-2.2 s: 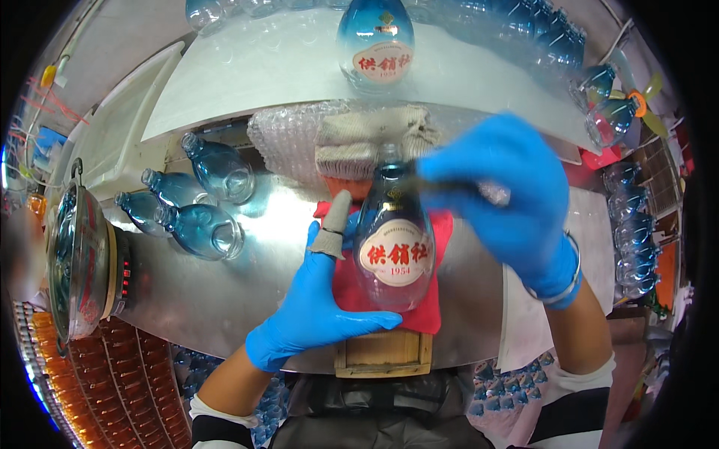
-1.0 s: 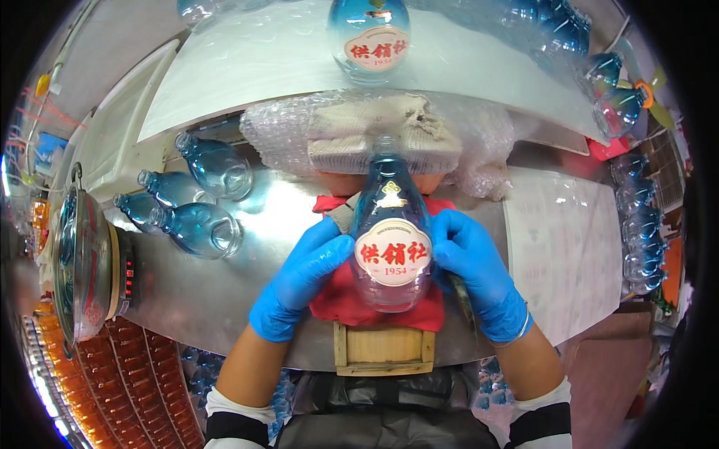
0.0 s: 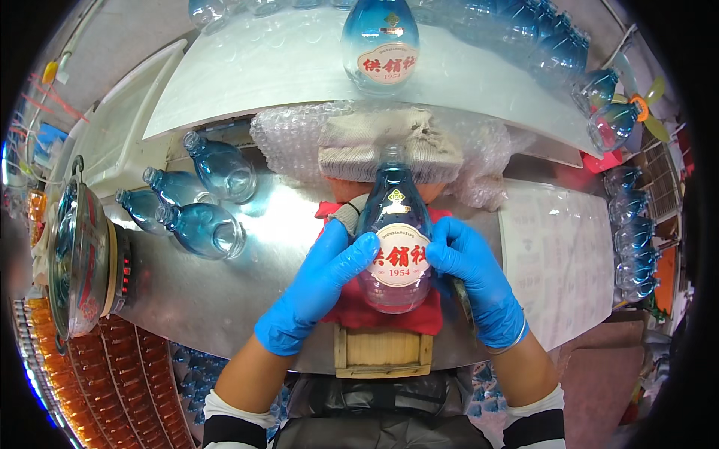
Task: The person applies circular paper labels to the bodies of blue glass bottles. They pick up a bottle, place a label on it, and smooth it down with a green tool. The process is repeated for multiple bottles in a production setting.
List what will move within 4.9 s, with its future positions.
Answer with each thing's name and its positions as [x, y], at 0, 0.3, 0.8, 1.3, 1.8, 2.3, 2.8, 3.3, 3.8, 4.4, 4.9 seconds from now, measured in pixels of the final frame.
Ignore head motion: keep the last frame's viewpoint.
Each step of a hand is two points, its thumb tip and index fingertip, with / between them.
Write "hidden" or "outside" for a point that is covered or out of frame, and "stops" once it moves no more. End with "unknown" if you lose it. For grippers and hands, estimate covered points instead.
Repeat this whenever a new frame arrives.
blue glass bottle: [395, 238] [395, 240] [394, 237] [403, 237] [413, 242] [411, 243] [401, 240] [409, 229] [402, 235] [383, 236] [381, 234]
green scraper: [462, 299] [461, 303] [456, 302] [494, 249] [489, 218] [411, 154] [489, 195] [410, 264] [476, 273] [445, 288] [451, 267]
left hand: [371, 237]/[378, 201] [394, 187]/[399, 197] [376, 252]/[374, 197] [406, 314]/[392, 233] [419, 305]/[418, 239] [422, 303]/[380, 211] [420, 297]/[370, 202] [403, 299]/[368, 239] [395, 306]/[385, 260] [379, 301]/[379, 238] [388, 294]/[356, 214]
right hand: [422, 248]/[435, 252] [422, 255]/[434, 255] [426, 254]/[433, 253] [508, 207]/[488, 219] [492, 213]/[500, 178] [411, 146]/[409, 122] [492, 181]/[501, 152] [424, 318]/[396, 299] [486, 248]/[506, 238] [460, 272]/[476, 277] [467, 239]/[481, 241]

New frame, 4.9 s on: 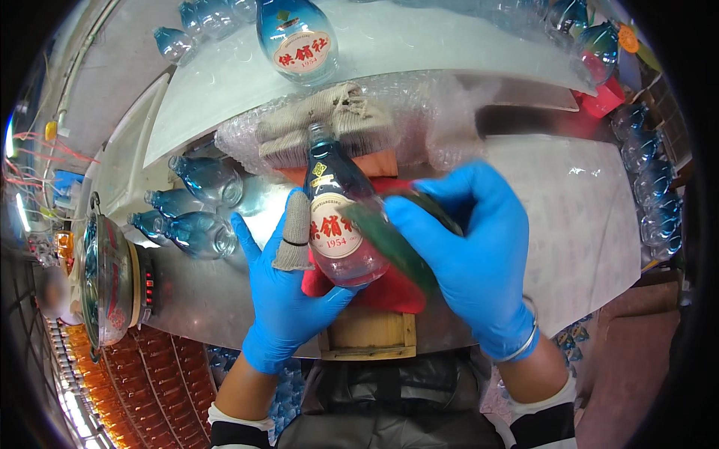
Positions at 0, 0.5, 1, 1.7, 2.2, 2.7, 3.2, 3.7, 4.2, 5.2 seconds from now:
blue glass bottle: [340, 213] [348, 213] [351, 210] [349, 210] [349, 212] [380, 281] [554, 426] [485, 388] hidden hidden
green scraper: [395, 236] [396, 214] [385, 275] [425, 255] [428, 264] [507, 275] outside [466, 399] hidden hidden
blue glass bottle: [151, 226] [151, 226] [151, 226] [151, 226] [151, 226] [151, 226] [151, 226] [151, 226] [151, 226] [184, 224]
left hand: [360, 273]/[309, 197] [371, 277]/[319, 187] [386, 274]/[298, 179] [354, 276]/[333, 229] [363, 277]/[285, 199] [383, 340]/[376, 222] [456, 351]/[509, 311] [472, 348]/[560, 314] [474, 355]/[520, 314] [162, 189]/[140, 197]
right hand: [407, 202]/[432, 203] [403, 179]/[429, 179] [403, 312]/[366, 300] [444, 274]/[432, 279] [449, 273]/[445, 266] [404, 185]/[395, 175] [551, 445]/[564, 439] [485, 388]/[486, 391] [504, 344]/[502, 344] [292, 136]/[302, 146]

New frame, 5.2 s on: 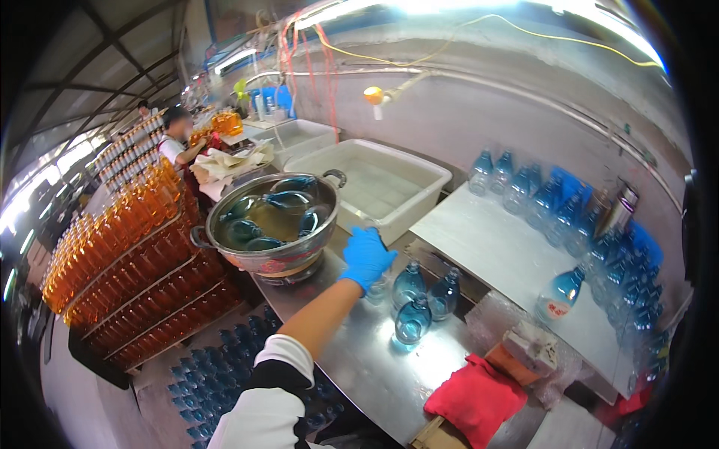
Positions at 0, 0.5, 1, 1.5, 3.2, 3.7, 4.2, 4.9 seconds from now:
blue glass bottle: [375, 281] [387, 277] [298, 189] [292, 212] hidden hidden hidden hidden
translucent white cover sheet: [567, 432] [567, 432] [567, 432] [567, 432] outside outside outside hidden
left hand: [394, 250]/[372, 230] [400, 258]/[379, 251] [316, 186]/[303, 173] [283, 211]/[286, 196] unknown
right hand: [499, 323]/[497, 332] [482, 288]/[482, 299] [565, 360]/[560, 375] unknown

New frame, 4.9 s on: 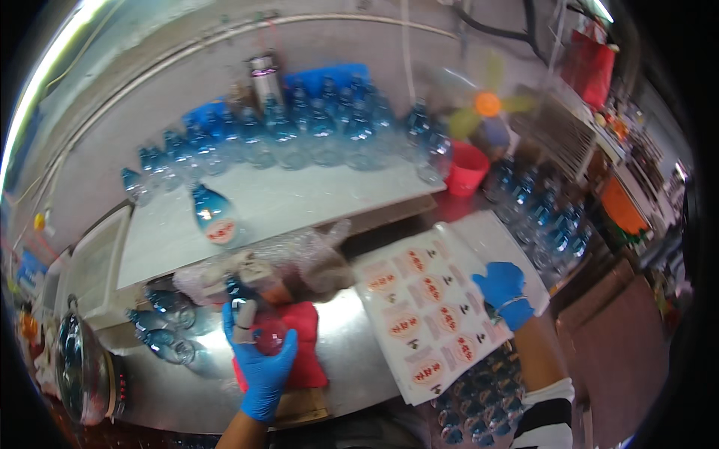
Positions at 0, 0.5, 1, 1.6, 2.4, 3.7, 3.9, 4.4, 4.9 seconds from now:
green scraper: [579, 382] [622, 404] [429, 364] [491, 355] hidden [302, 348] [300, 383] [300, 377] [310, 382]
blue glass bottle: [258, 322] [248, 314] [245, 320] [236, 321] [264, 325] stops
translucent white cover sheet: [500, 256] [603, 320] [401, 373] hidden hidden hidden hidden hidden hidden
round cream label with red characters: [427, 372] [427, 372] [427, 372] [427, 372] [427, 372] [279, 334] [287, 335] [286, 334] [284, 325]
left hand: [292, 337]/[251, 305] [276, 339]/[234, 300] [257, 326]/[223, 292] [230, 323]/[218, 303] [291, 361]/[236, 312] [260, 345]/[246, 310] [245, 311]/[257, 301] stops
right hand: [481, 276]/[493, 273] [637, 348]/[643, 331] [440, 347]/[441, 346] [513, 337]/[499, 339] [460, 340]/[459, 331] [264, 309]/[284, 306] [273, 350]/[297, 344] [275, 348]/[291, 340] [278, 347]/[293, 338]

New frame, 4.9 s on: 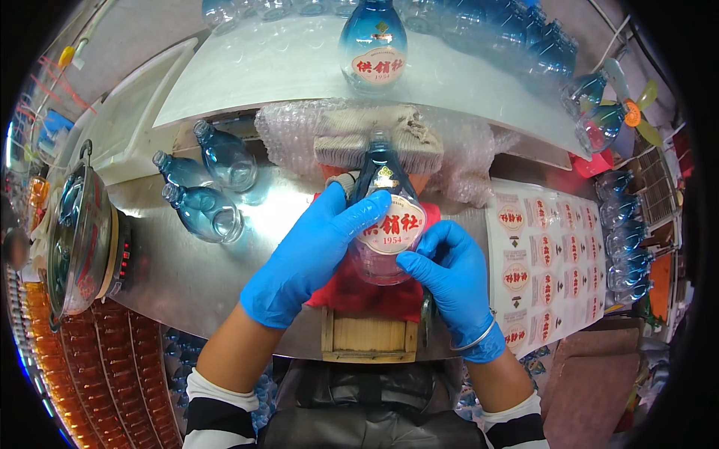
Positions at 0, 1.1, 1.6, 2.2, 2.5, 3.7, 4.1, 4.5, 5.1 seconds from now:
green scraper: [427, 320] [433, 304] [435, 306] [415, 278] [445, 266] [458, 271] [413, 316] [409, 318] [454, 255]
round cream label with red characters: [392, 224] [391, 205] [390, 202] [392, 203] [399, 206] [395, 218] [397, 215] [387, 212] [394, 212]
left hand: [379, 191]/[383, 181] [367, 254]/[353, 183] [369, 256]/[353, 183] [378, 257]/[349, 187] [385, 259]/[351, 183] [375, 269]/[357, 187] [382, 202]/[376, 187] [369, 265]/[354, 188] [366, 260]/[355, 190]
right hand: [400, 258]/[421, 250] [409, 248]/[424, 246] [410, 252]/[424, 244] [427, 280]/[444, 270] [465, 249]/[463, 248] [467, 271]/[459, 266] [407, 262]/[414, 264] [400, 269]/[415, 268] [473, 241]/[459, 235]

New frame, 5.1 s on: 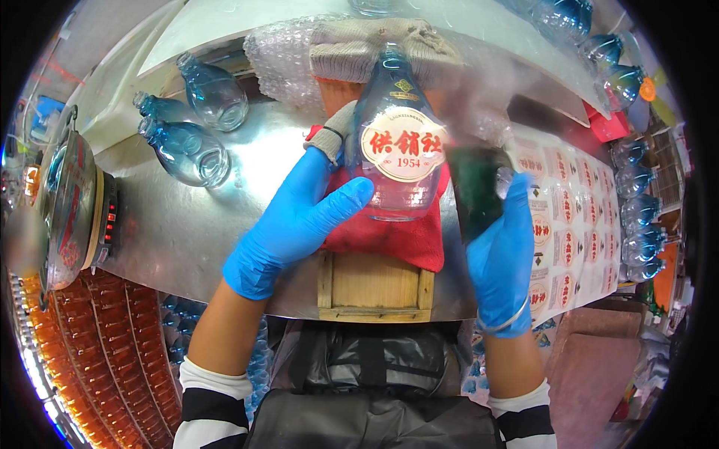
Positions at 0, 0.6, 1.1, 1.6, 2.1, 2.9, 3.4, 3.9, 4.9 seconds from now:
green scraper: [477, 191] [378, 240] [397, 286] [357, 280] [354, 280] [446, 134] [431, 31] [483, 182] [479, 227]
round cream label with red characters: [404, 144] [413, 149] [410, 154] [400, 168] [396, 170] [396, 174] [399, 169] [400, 164] [393, 165]
left hand: [374, 186]/[359, 111] [392, 220]/[348, 113] [373, 221]/[350, 116] [410, 111]/[403, 119] [398, 96]/[400, 121] [411, 212]/[356, 121] [410, 215]/[347, 117] [342, 173]/[347, 120] [356, 157]/[368, 128]
right hand: [500, 174]/[483, 168] [391, 280]/[358, 264] [426, 304]/[394, 307] [406, 286]/[365, 274] [405, 281]/[367, 261] [440, 137]/[434, 99] [421, 61]/[421, 35] [502, 171]/[488, 176] [425, 159]/[435, 168]

